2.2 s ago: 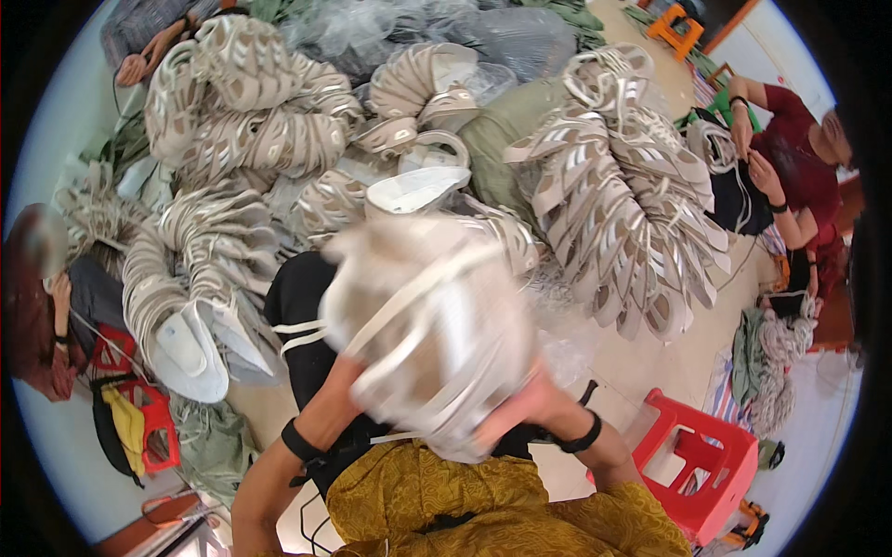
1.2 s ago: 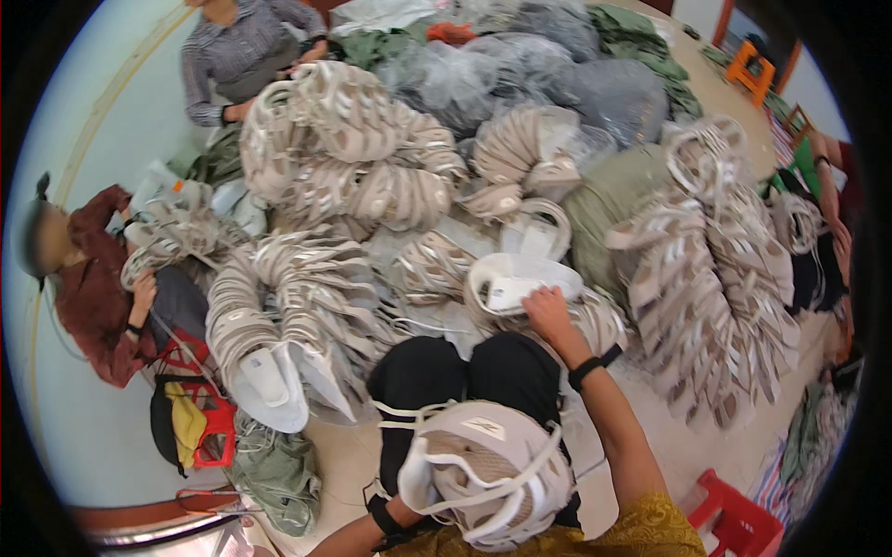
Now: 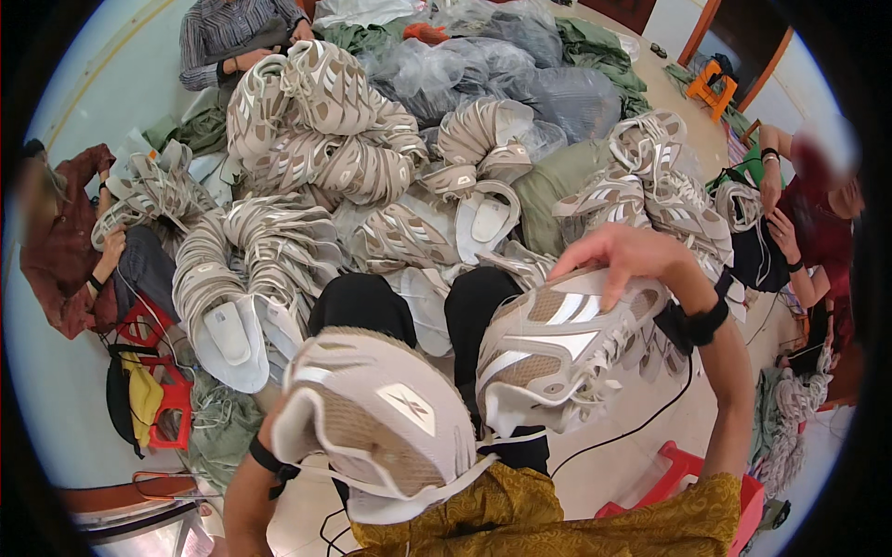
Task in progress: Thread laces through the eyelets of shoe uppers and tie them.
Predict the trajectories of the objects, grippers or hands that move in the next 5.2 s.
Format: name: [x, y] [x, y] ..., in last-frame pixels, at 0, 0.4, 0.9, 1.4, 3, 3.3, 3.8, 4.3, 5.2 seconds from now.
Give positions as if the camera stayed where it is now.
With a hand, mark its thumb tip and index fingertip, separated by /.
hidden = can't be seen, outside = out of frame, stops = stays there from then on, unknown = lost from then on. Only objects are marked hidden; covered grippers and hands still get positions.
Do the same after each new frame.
beige laced shoe upper with white stripes: [379, 418] [392, 316] [422, 247] hidden hidden hidden hidden hidden hidden
beige laced shoe upper with white stripes: [564, 348] [530, 324] [527, 340] [514, 367] [493, 312] [490, 330] [479, 335] stops
left hand: [263, 405]/[290, 391] [355, 327]/[380, 313] [410, 370]/[419, 370] [471, 376]/[483, 344] [450, 306]/[450, 273] [448, 335]/[450, 303] [439, 326]/[440, 296] [424, 318]/[431, 305] [419, 322]/[425, 305]
right hand: [609, 313]/[556, 279] [529, 279]/[493, 250] [494, 289]/[482, 285] [461, 312]/[446, 301] [530, 358]/[537, 327] [503, 414]/[511, 373] [526, 344]/[528, 314] [483, 312]/[473, 285] [477, 311]/[464, 285]

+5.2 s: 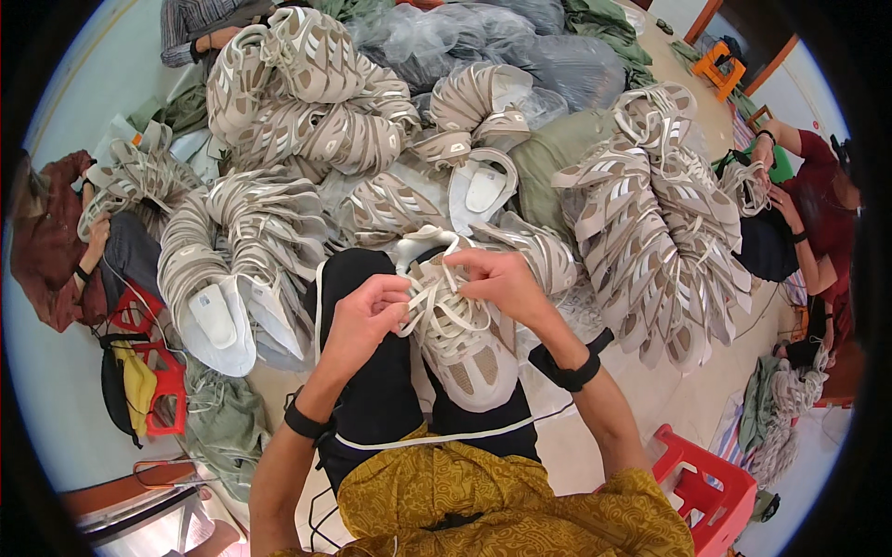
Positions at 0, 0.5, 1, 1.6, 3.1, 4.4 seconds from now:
left hand: [400, 304]/[406, 285] [407, 309]/[413, 290] [402, 307]/[406, 293] [464, 314]/[477, 295] [410, 304]/[396, 302] [427, 308]/[408, 332]
right hand: [464, 290]/[449, 262] [515, 302]/[514, 277] [516, 294]/[505, 278] [502, 418]/[498, 404] [448, 313]/[438, 291] [444, 357]/[430, 347]

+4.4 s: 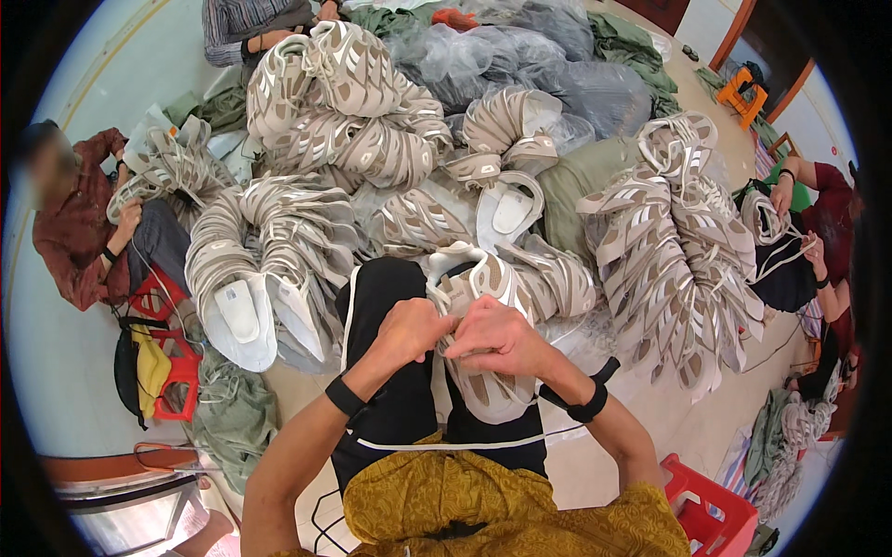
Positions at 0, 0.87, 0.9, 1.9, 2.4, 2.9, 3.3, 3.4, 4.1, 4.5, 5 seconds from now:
left hand: [452, 318]/[431, 341] [493, 416]/[491, 407] [477, 404]/[481, 399] [532, 470]/[530, 458] [273, 279]/[294, 274] [360, 280]/[348, 254] [478, 329]/[481, 306] [480, 333]/[483, 312] [533, 406]/[518, 405] [540, 460]/[525, 455] [508, 342]/[524, 355]
right hand: [464, 365]/[452, 354] [443, 353]/[434, 338] [447, 354]/[437, 342] [491, 366]/[469, 329] [501, 357]/[481, 335] [505, 321]/[494, 286] [517, 349]/[505, 312] [516, 375]/[505, 342] [511, 340]/[500, 317] [492, 339]/[480, 323] [513, 491]/[504, 488]

